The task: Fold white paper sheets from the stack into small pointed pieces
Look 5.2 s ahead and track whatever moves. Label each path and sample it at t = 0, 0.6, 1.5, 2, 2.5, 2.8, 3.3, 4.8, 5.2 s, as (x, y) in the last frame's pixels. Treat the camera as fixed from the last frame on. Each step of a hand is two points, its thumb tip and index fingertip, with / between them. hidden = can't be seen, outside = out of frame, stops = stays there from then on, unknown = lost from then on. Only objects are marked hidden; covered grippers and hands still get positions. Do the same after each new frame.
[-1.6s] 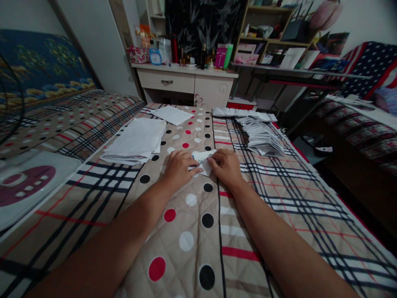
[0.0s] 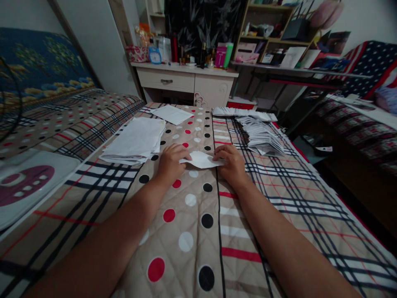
white folded paper with blue print: (201, 160) (200, 160) (202, 159) (201, 158) (199, 157) (200, 168) (201, 176) (208, 142) (197, 149)
left hand: (184, 161)/(191, 162) (190, 161)/(190, 164) (189, 166)/(196, 162) (192, 166)/(196, 161) (189, 150)/(190, 151) (195, 157)/(194, 157) (200, 164)/(201, 165) (193, 152)/(190, 147) (202, 153)/(203, 153)
right hand: (221, 163)/(213, 162) (215, 160)/(214, 164) (221, 164)/(214, 161) (218, 163)/(213, 161) (218, 155)/(215, 157) (214, 158)/(213, 161) (206, 167)/(203, 171) (222, 151)/(222, 156) (203, 167)/(202, 161)

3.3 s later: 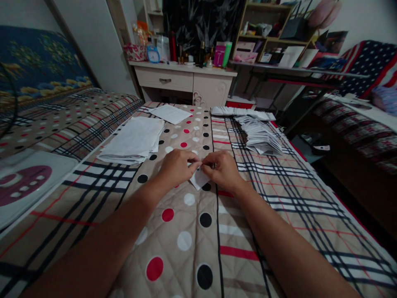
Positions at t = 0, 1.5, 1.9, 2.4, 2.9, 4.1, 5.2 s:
white folded paper with blue print: (199, 175) (206, 142) (196, 149) (199, 156) (200, 155) (199, 154) (200, 160)
left hand: (199, 164)/(200, 164) (192, 152)/(189, 146) (201, 152)/(201, 153) (200, 157)/(202, 161) (201, 166)/(204, 157) (190, 166)/(197, 166) (202, 166)/(197, 155)
right hand: (204, 166)/(202, 170) (220, 150)/(221, 155) (202, 166)/(200, 160) (202, 161)/(205, 163) (201, 162)/(205, 160) (215, 163)/(203, 161) (203, 160)/(204, 165)

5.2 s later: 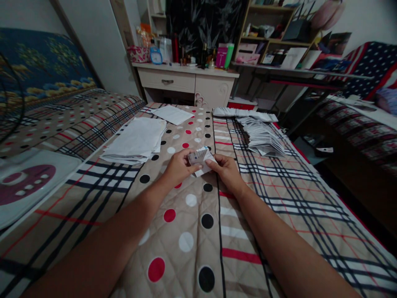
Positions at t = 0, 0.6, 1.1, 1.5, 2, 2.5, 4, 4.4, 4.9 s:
white folded paper with blue print: (202, 161) (203, 164) (204, 168) (204, 168) (198, 177) (199, 176) (198, 167) (201, 161) (205, 164)
left hand: (204, 167)/(199, 155) (202, 162)/(202, 152) (199, 157)/(201, 156) (204, 162)/(205, 159) (206, 162)/(202, 161) (202, 159)/(202, 162) (195, 160)/(189, 162) (195, 151)/(196, 151) (206, 168)/(205, 152)
right hand: (206, 160)/(206, 166) (207, 158)/(207, 166) (205, 159)/(210, 171) (204, 162)/(207, 169) (203, 169)/(207, 175) (202, 162)/(210, 174) (206, 160)/(207, 160) (209, 157)/(213, 161) (211, 156)/(212, 161)

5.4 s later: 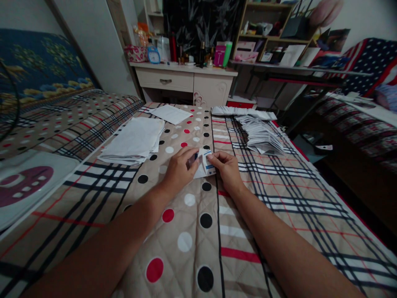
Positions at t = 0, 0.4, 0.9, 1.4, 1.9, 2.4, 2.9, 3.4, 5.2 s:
white folded paper with blue print: (203, 165) (202, 169) (201, 169) (203, 172) (197, 167) (198, 170) (198, 171) (197, 170) (204, 155)
left hand: (197, 160)/(201, 151) (198, 158)/(202, 155) (201, 161)/(205, 161) (205, 167)/(203, 162) (197, 167)/(194, 161) (191, 167)/(196, 168) (190, 173)/(197, 177) (196, 175)/(189, 175) unknown
right hand: (207, 157)/(209, 161) (202, 160)/(208, 166) (197, 167)/(205, 165) (205, 156)/(206, 162) (202, 168)/(202, 164) (209, 170)/(202, 169) (211, 174)/(202, 175) (206, 174)/(203, 175) (207, 160)/(204, 159)

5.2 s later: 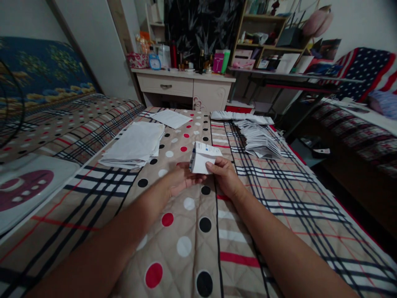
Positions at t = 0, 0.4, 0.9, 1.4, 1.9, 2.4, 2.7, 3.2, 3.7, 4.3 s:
white folded paper with blue print: (203, 159) (203, 173) (200, 177) (201, 179) (200, 180) (200, 178) (197, 176) (202, 169) (203, 176) (199, 178)
right hand: (206, 164)/(203, 163) (204, 166)/(209, 173) (209, 174)/(203, 173) (211, 177)/(203, 181) (212, 178)/(203, 182) (211, 180)/(204, 184) (207, 180)/(204, 177) (204, 169)/(207, 174) (205, 166)/(211, 179) (203, 166)/(208, 179)

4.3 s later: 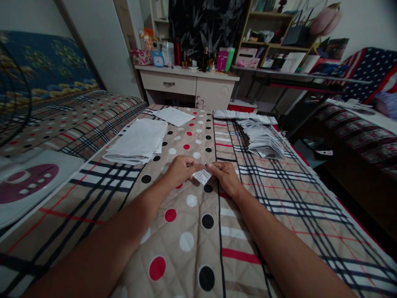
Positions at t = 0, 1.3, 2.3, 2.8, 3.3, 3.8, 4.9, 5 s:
white folded paper with blue print: (202, 175) (199, 156) (201, 161) (203, 161) (206, 165) (207, 166) (203, 165) (202, 167)
left hand: (207, 166)/(198, 173) (200, 152)/(195, 147) (205, 162)/(204, 153) (202, 163)/(203, 154) (204, 165)/(201, 158) (200, 167)/(206, 148) (206, 173)/(198, 173) (208, 174)/(200, 173)
right hand: (207, 163)/(211, 177) (207, 164)/(210, 176) (206, 166)/(206, 176) (209, 165)/(207, 176) (210, 160)/(207, 173) (207, 168)/(211, 172) (206, 163)/(207, 161) (206, 163)/(208, 164)

